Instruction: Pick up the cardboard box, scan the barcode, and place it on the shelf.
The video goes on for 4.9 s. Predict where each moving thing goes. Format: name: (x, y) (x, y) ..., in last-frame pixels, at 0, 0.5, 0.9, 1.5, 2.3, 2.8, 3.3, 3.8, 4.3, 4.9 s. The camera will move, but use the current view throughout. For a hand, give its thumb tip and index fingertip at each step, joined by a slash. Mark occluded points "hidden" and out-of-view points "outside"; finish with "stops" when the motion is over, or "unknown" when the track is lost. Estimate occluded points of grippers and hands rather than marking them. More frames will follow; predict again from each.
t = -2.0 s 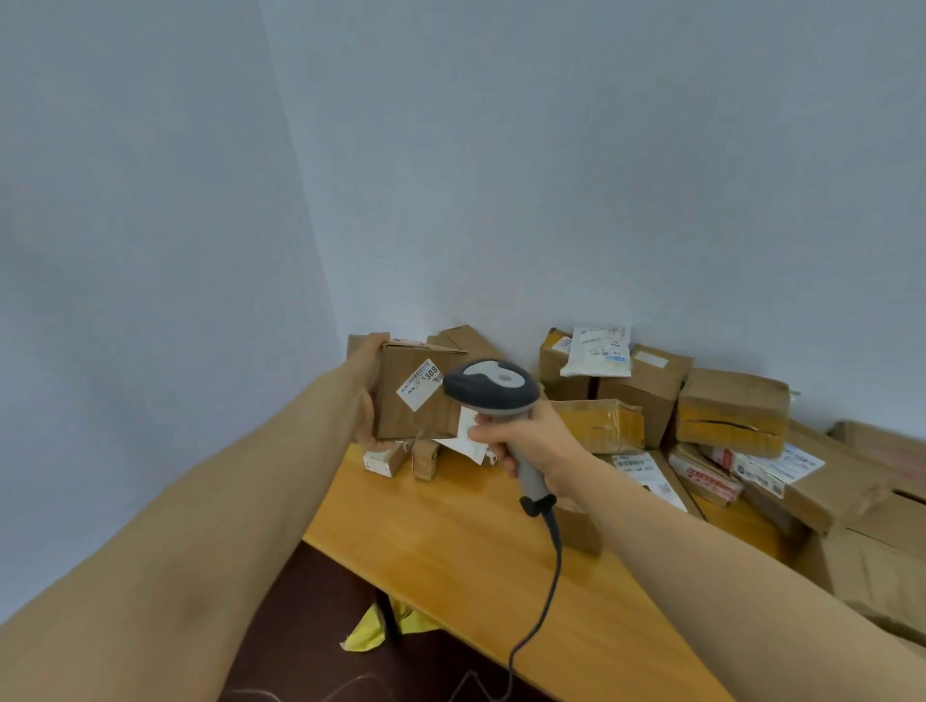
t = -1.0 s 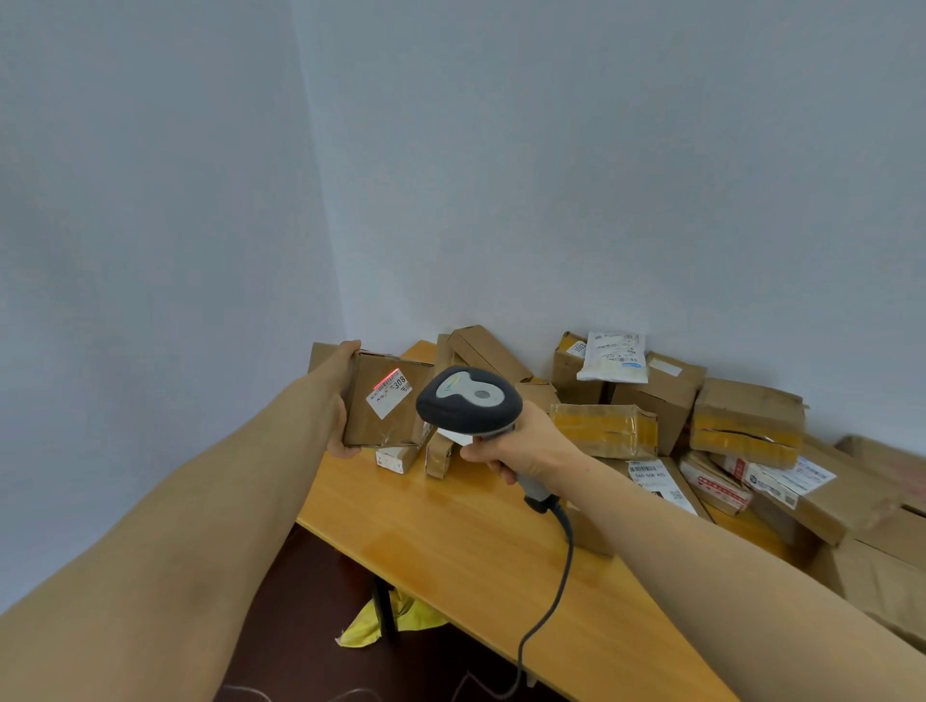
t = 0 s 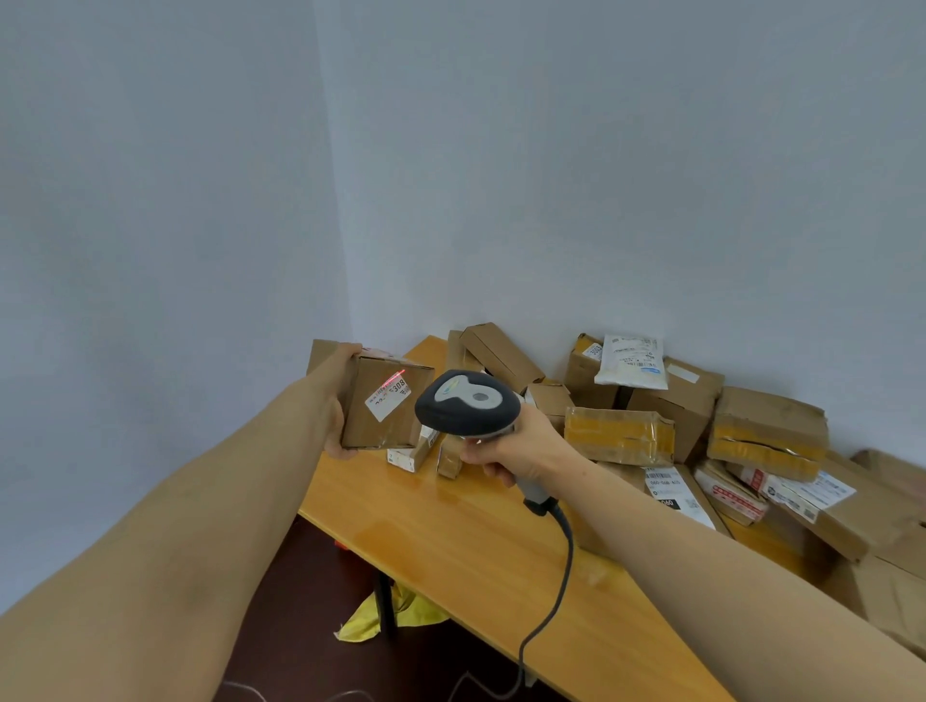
gray and black barcode scanner: (477, 417) (496, 392) (413, 439) outside hidden hidden hidden hidden hidden hidden
cardboard box with red sticker: (380, 401) (384, 369) (301, 501) hidden hidden hidden hidden hidden hidden hidden
left hand: (379, 355)/(369, 401) (380, 411)/(380, 389) (269, 577)/(283, 465) unknown
right hand: (461, 455)/(461, 429) (460, 393)/(478, 388) (375, 454)/(373, 443) unknown

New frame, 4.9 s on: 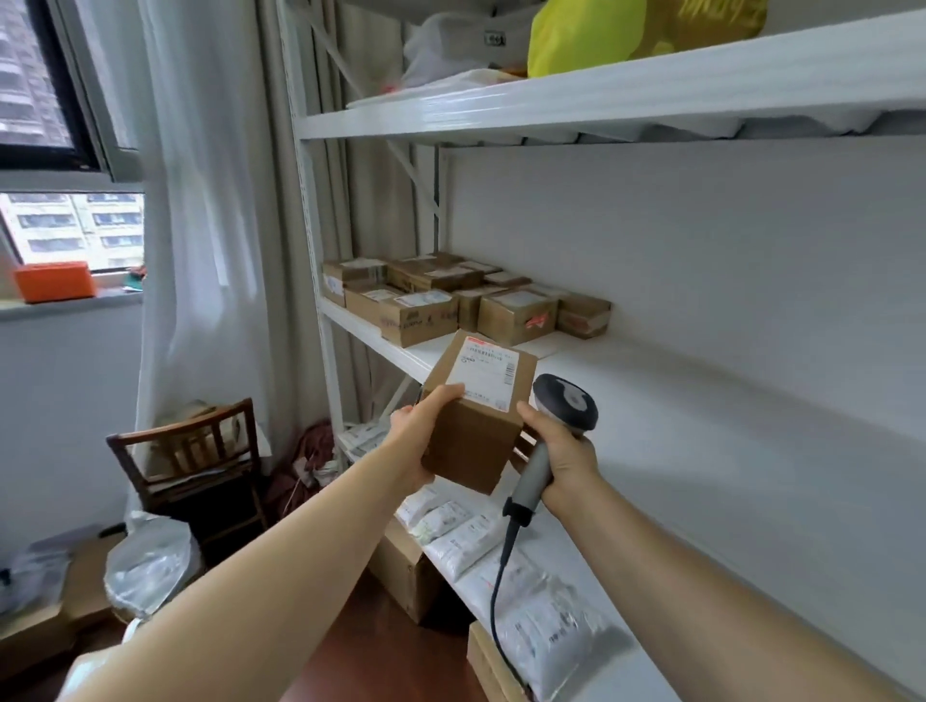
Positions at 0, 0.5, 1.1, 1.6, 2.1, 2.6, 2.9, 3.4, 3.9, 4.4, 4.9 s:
gray and black barcode scanner: (556, 426) (499, 357) (473, 331) (503, 345) (724, 584) hidden hidden hidden hidden hidden hidden
cardboard box with red sticker: (476, 410) (444, 332) (416, 284) (415, 279) (456, 328) hidden hidden hidden hidden hidden hidden
left hand: (466, 390)/(432, 405) (431, 323)/(414, 344) (453, 328)/(453, 302) (466, 317)/(448, 287) (672, 549)/(694, 467) unknown
right hand: (510, 410)/(520, 415) (468, 344)/(475, 350) (450, 320)/(463, 326) (480, 335)/(488, 344) (669, 538)/(676, 570) unknown

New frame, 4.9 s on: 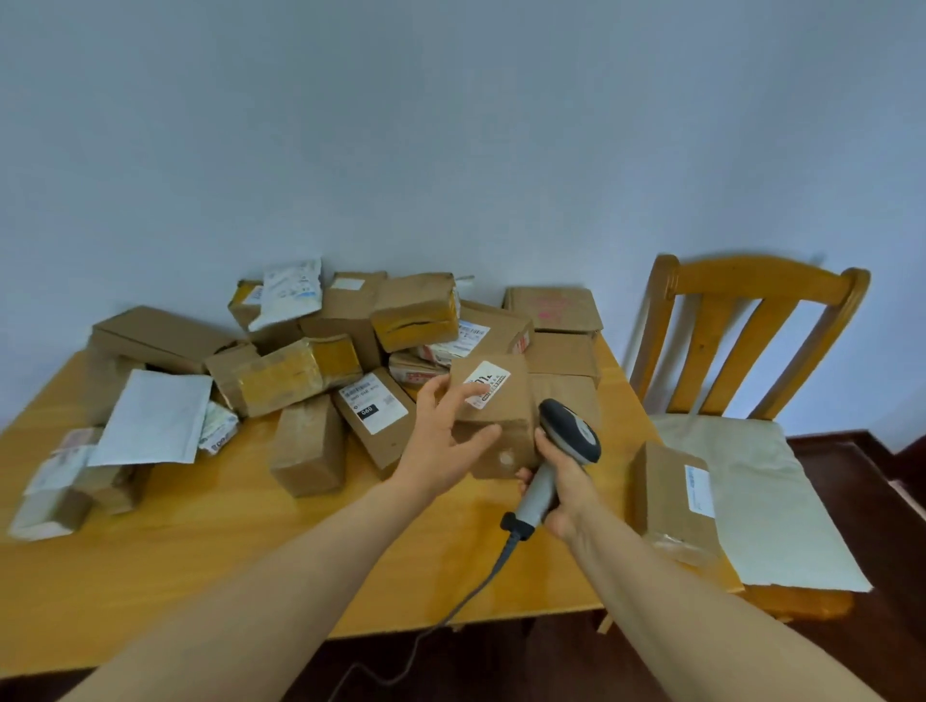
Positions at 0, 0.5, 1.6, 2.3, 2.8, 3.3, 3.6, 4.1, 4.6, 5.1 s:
gray and black barcode scanner: (560, 450) (513, 430) (482, 423) (482, 434) (507, 420) (491, 418) (469, 404) (392, 426) (371, 441) (360, 444)
small cardboard box with 301 sticker: (493, 411) (433, 400) (398, 450) (392, 436) (414, 401) (397, 396) (371, 388) (271, 402) (253, 407) (245, 416)
left hand: (500, 426)/(491, 390) (426, 437)/(380, 347) (390, 484)/(369, 386) (361, 470)/(423, 409) (387, 443)/(342, 350) (393, 411)/(367, 362) (386, 429)/(382, 402) (312, 434)/(223, 409) (282, 437)/(203, 427) (275, 445)/(196, 435)
right hand: (526, 433)/(523, 450) (469, 430)/(478, 432) (442, 416)/(441, 422) (443, 424)/(441, 436) (466, 422)/(468, 415) (448, 425)/(451, 407) (428, 407)/(432, 408) (362, 465)/(376, 459) (346, 488)/(362, 478) (334, 493)/(351, 487)

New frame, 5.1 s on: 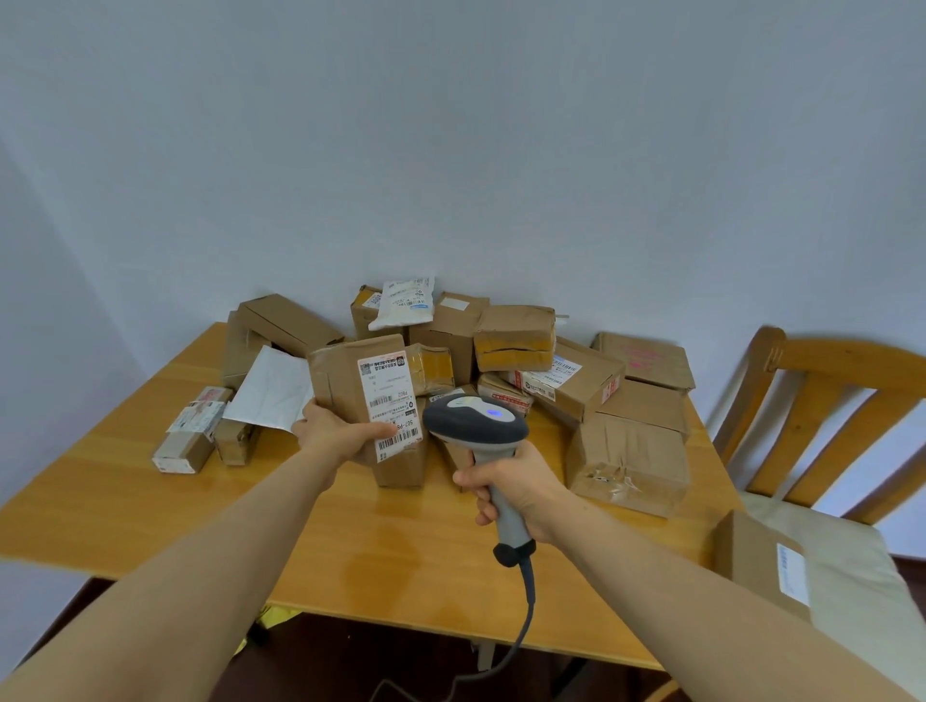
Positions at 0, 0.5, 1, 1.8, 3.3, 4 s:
gray and black barcode scanner: (483, 440) (482, 436) (316, 632) hidden hidden hidden
small cardboard box with 301 sticker: (368, 400) (358, 430) outside hidden hidden hidden
left hand: (393, 429)/(326, 407) (373, 449)/(371, 445) outside unknown
right hand: (454, 479)/(471, 476) (443, 451)/(453, 447) (275, 653)/(268, 650) unknown

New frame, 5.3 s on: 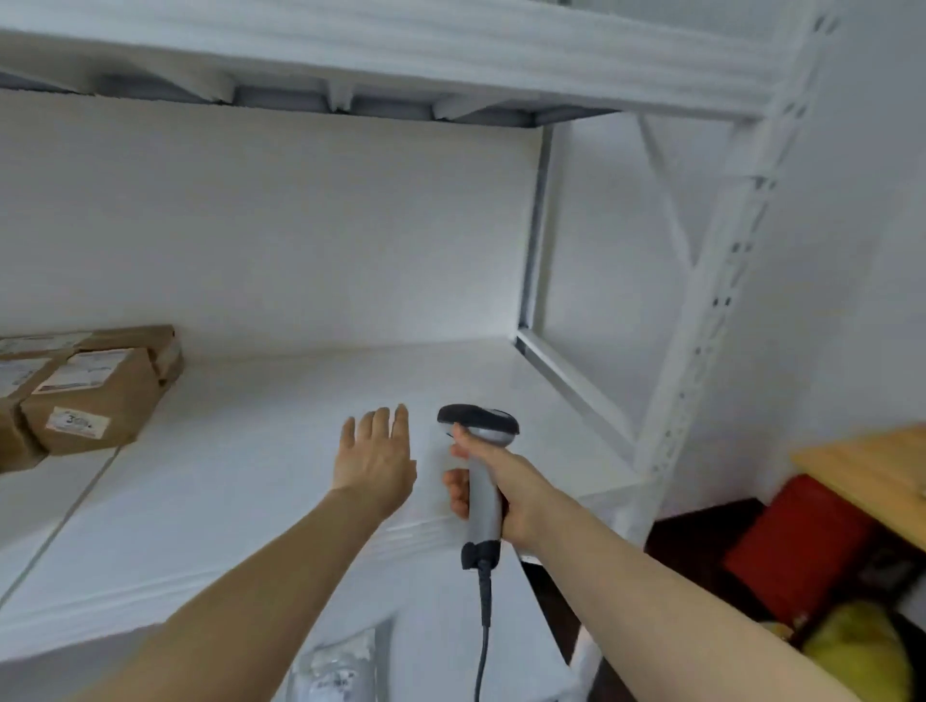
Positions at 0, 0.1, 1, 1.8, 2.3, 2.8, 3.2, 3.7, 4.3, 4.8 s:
gray and black barcode scanner: (480, 450) (585, 489) outside outside outside outside outside outside outside outside
left hand: (414, 453)/(397, 396) (506, 489)/(493, 429) outside outside outside outside outside outside outside outside
right hand: (446, 433)/(445, 457) (546, 468)/(540, 491) outside outside outside outside outside outside outside outside

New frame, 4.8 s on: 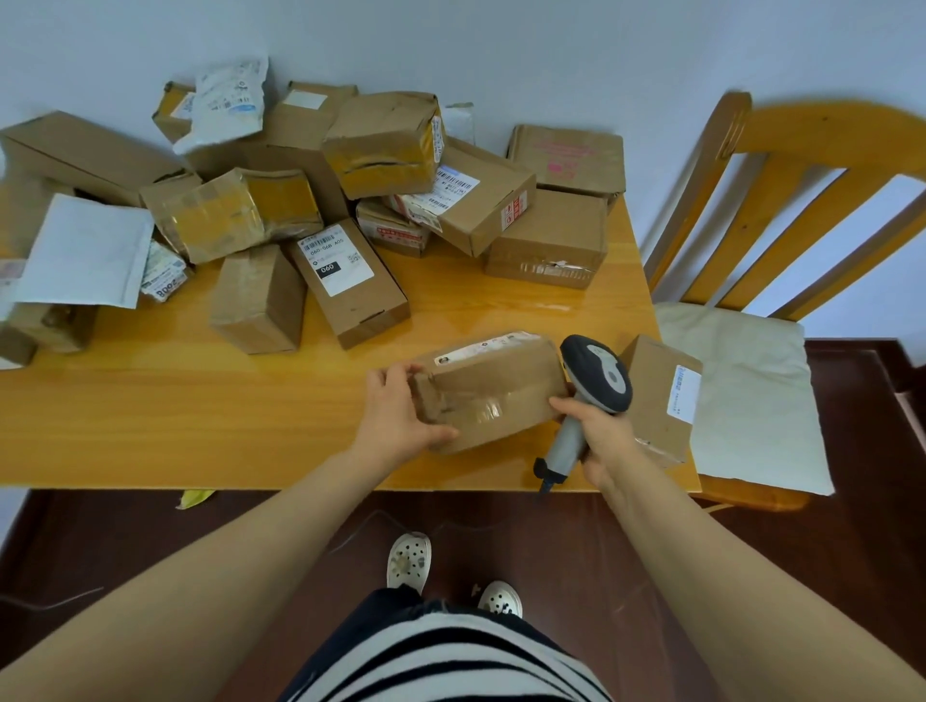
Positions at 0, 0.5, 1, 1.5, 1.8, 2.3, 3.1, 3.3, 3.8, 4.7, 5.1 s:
gray and black barcode scanner: (589, 391) (612, 424) (562, 382) (543, 363) (476, 261) (398, 226) (377, 207) (362, 205) (292, 374) hidden hidden
creased taped cardboard box with white label: (489, 391) (499, 411) (476, 409) (469, 365) (362, 239) (310, 198) (315, 204) (313, 211) (206, 400) hidden hidden
left hand: (462, 435)/(419, 368) (472, 439)/(436, 397) (467, 427)/(425, 399) (456, 381)/(432, 344) (375, 287)/(302, 228) (328, 249)/(257, 191) (324, 246)/(268, 192) (319, 252)/(263, 199) (193, 434)/(160, 421) unknown
right hand: (548, 401)/(563, 392) (570, 419)/(584, 415) (525, 382)/(535, 381) (504, 370)/(515, 364) (435, 269)/(446, 290) (353, 267)/(372, 271) (336, 243)/(354, 250) (317, 236)/(331, 241) (242, 412)/(265, 380) unknown

